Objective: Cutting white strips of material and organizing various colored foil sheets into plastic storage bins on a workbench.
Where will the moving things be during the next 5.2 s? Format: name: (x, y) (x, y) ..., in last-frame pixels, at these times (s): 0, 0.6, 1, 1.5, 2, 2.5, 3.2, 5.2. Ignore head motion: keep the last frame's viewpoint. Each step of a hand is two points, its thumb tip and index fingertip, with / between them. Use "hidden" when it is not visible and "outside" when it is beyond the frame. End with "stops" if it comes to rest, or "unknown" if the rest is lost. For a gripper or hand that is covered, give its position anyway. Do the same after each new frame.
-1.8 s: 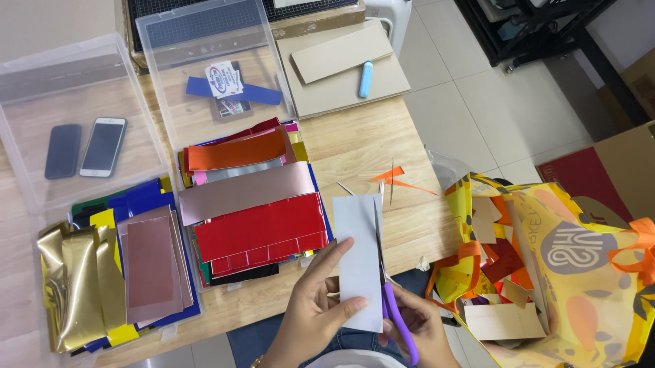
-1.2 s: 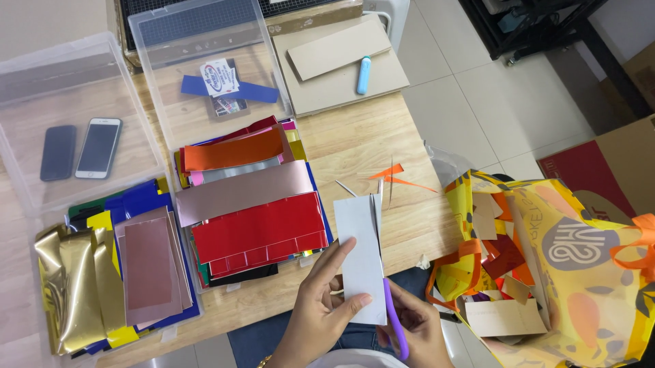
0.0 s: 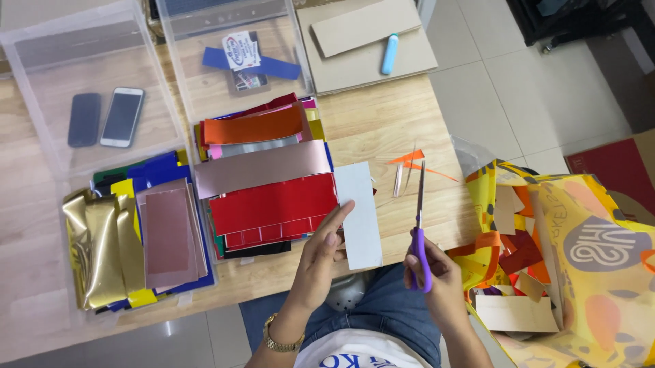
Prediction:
purple-handled scissors: (419, 230) (415, 238) (424, 240) (426, 218) (447, 242) (431, 202) (426, 205) (426, 205)
dark red foil strip with white backing: (358, 216) (248, 135) (243, 142) stops
thin red foil sliver: hidden (360, 220) (360, 220) (365, 212) (396, 157) (379, 172) stops
dark red square foil sheet: (520, 251) (520, 251) (520, 251) (520, 251) (520, 251) (520, 251) (528, 243) (111, 245)
left hand: (334, 234)/(350, 205) (258, 183)/(241, 153) (267, 187)/(269, 179) (367, 272)/(368, 241) (408, 194)/(398, 163) (411, 264)/(404, 228) (391, 263)/(405, 227) (122, 268)/(113, 269)
right hand: (407, 256)/(409, 235) (406, 269)/(408, 244) (415, 268)/(418, 244) (421, 240)/(431, 224) (448, 263)/(458, 245) (437, 226)/(448, 211) (517, 255)/(518, 257) unknown

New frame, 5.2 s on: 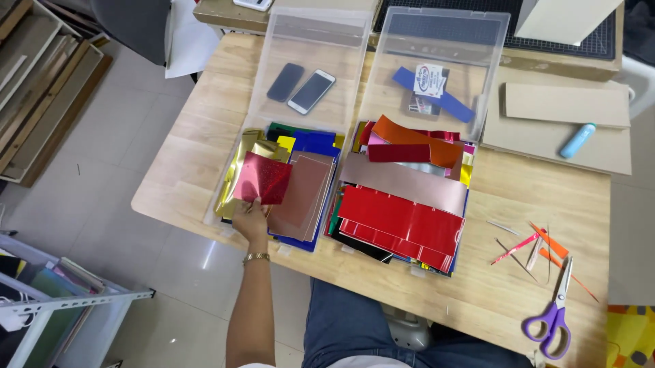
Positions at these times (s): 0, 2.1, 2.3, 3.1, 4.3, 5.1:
large gold foil strip with white backing: hidden hidden hidden hidden outside (505, 357)

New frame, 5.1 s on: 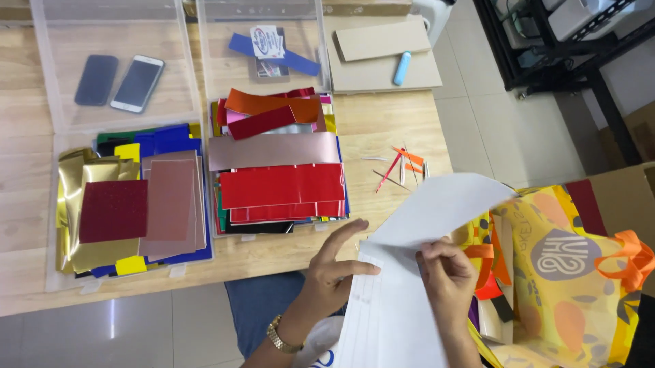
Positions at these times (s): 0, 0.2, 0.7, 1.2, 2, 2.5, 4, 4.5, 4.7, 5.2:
large gold foil strip with white backing: (404, 261) (407, 238) (494, 225) (411, 252) (340, 229) (333, 203) (370, 264) (375, 232) (367, 220) (362, 211)
narrow white strip: hidden hidden (336, 197) (380, 195) (402, 179) (411, 173) stops
left hand: (362, 260)/(379, 272) (371, 270)/(376, 270) (340, 242)/(342, 234) (367, 242)/(380, 235) (325, 222)/(328, 205) (315, 213)/(319, 208) (366, 240)/(366, 225) (363, 238)/(363, 199) (356, 232)/(347, 189) (352, 237)/(345, 193)
right hand: (424, 250)/(426, 257) (445, 240)/(459, 218) (494, 245)/(528, 230) (433, 264)/(438, 248) (394, 186)/(402, 178) (395, 224)/(381, 220) (375, 260)/(390, 264) (386, 249)/(401, 219) (386, 251)/(404, 215) (398, 253)/(402, 247)

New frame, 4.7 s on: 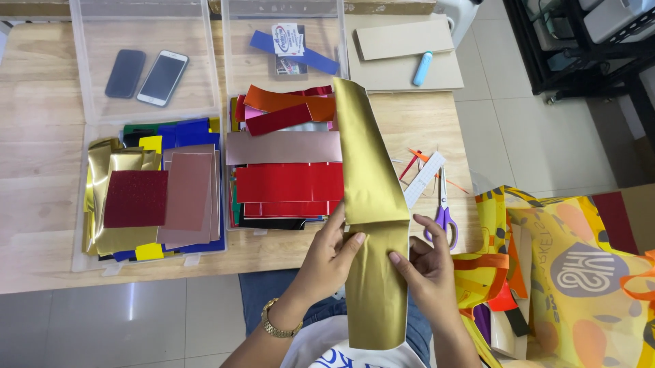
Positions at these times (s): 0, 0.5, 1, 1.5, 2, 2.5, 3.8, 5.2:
purple-handled scissors: (442, 208) (442, 208) (442, 208) (442, 208) (442, 208) (442, 208) (444, 210) (402, 286)
large gold foil strip with white backing: (376, 222) (371, 212) (379, 276) (374, 270) (375, 267) (378, 258) (335, 197) (299, 243)
left hand: (363, 234)/(357, 190) (360, 238)/(354, 194) (380, 269)/(383, 273) (366, 278)/(369, 283) (373, 271)/(373, 278) (376, 278)/(377, 279) (318, 233)/(319, 205) (304, 238)/(313, 202)
right hand: (394, 255)/(414, 219) (405, 257)/(409, 251) (383, 262)/(383, 253) (380, 265)/(374, 256) (386, 255)/(381, 252) (389, 258)/(386, 258) (432, 243)/(437, 236) (413, 297)/(394, 296)

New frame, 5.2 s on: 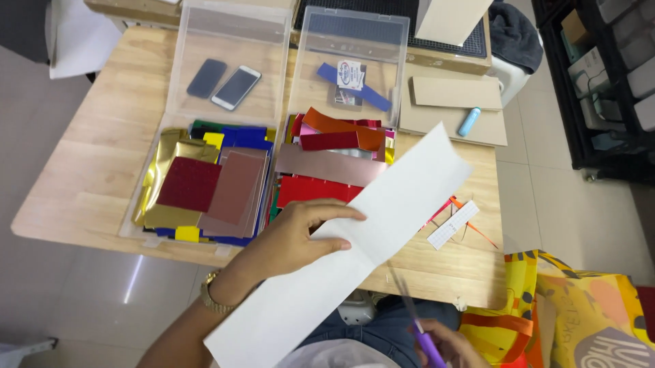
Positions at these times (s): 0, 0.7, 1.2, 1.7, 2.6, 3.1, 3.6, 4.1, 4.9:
purple-handled scissors: (418, 325) (406, 343) (397, 340) (396, 335) (404, 346) (395, 344) (398, 340) (455, 293) (468, 253)
large gold foil strip with white backing: (343, 250) (330, 293) (333, 299) (332, 299) (332, 299) (340, 323) (344, 322) (300, 303) (417, 284)
shorter gold foil piece with white backing: hidden hidden hidden hidden hidden hidden hidden (374, 209) (316, 267)
left hand: (348, 247)/(363, 216) (343, 288)/(385, 227) (349, 293)/(393, 233) (349, 292)/(392, 231) (350, 271)/(385, 231) (357, 302)/(393, 263) (362, 305)/(400, 265) (329, 267)/(348, 218) (357, 310)/(365, 302)
right hand: (428, 338)/(409, 333) (415, 367)/(395, 356) outside/(384, 358) outside/(386, 355) outside/(394, 357) outside/(389, 344) outside/(384, 359) (444, 310)/(451, 291) (471, 280)/(435, 248)

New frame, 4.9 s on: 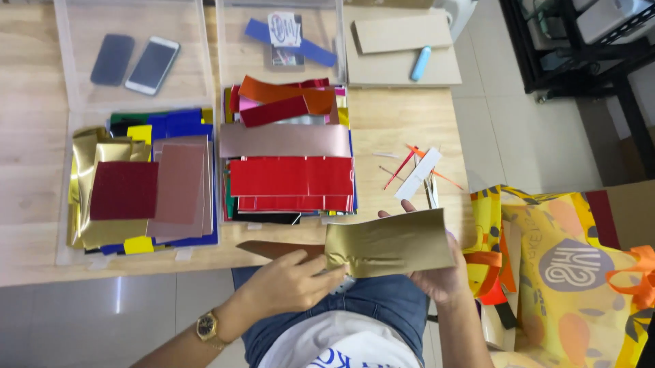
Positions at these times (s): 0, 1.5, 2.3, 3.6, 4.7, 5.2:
purple-handled scissors: (432, 198) (432, 198) (437, 219) (388, 300) (416, 270) (443, 249)
large gold foil strip with white backing: (389, 243) (418, 234) (300, 230) (311, 171) (368, 146) (401, 148)
shorter gold foil piece with white backing: (281, 250) (260, 161) stops
left hand: (334, 282)/(340, 273) (336, 264)/(343, 239) (309, 238)/(298, 209) (342, 238)/(312, 183) (390, 212)/(365, 154) (417, 210)/(403, 152)
right hand: (441, 229)/(402, 203) (462, 243)/(466, 228) (431, 243)/(441, 236) (393, 296)/(369, 305) (403, 322)/(394, 286) (428, 299)/(413, 261)

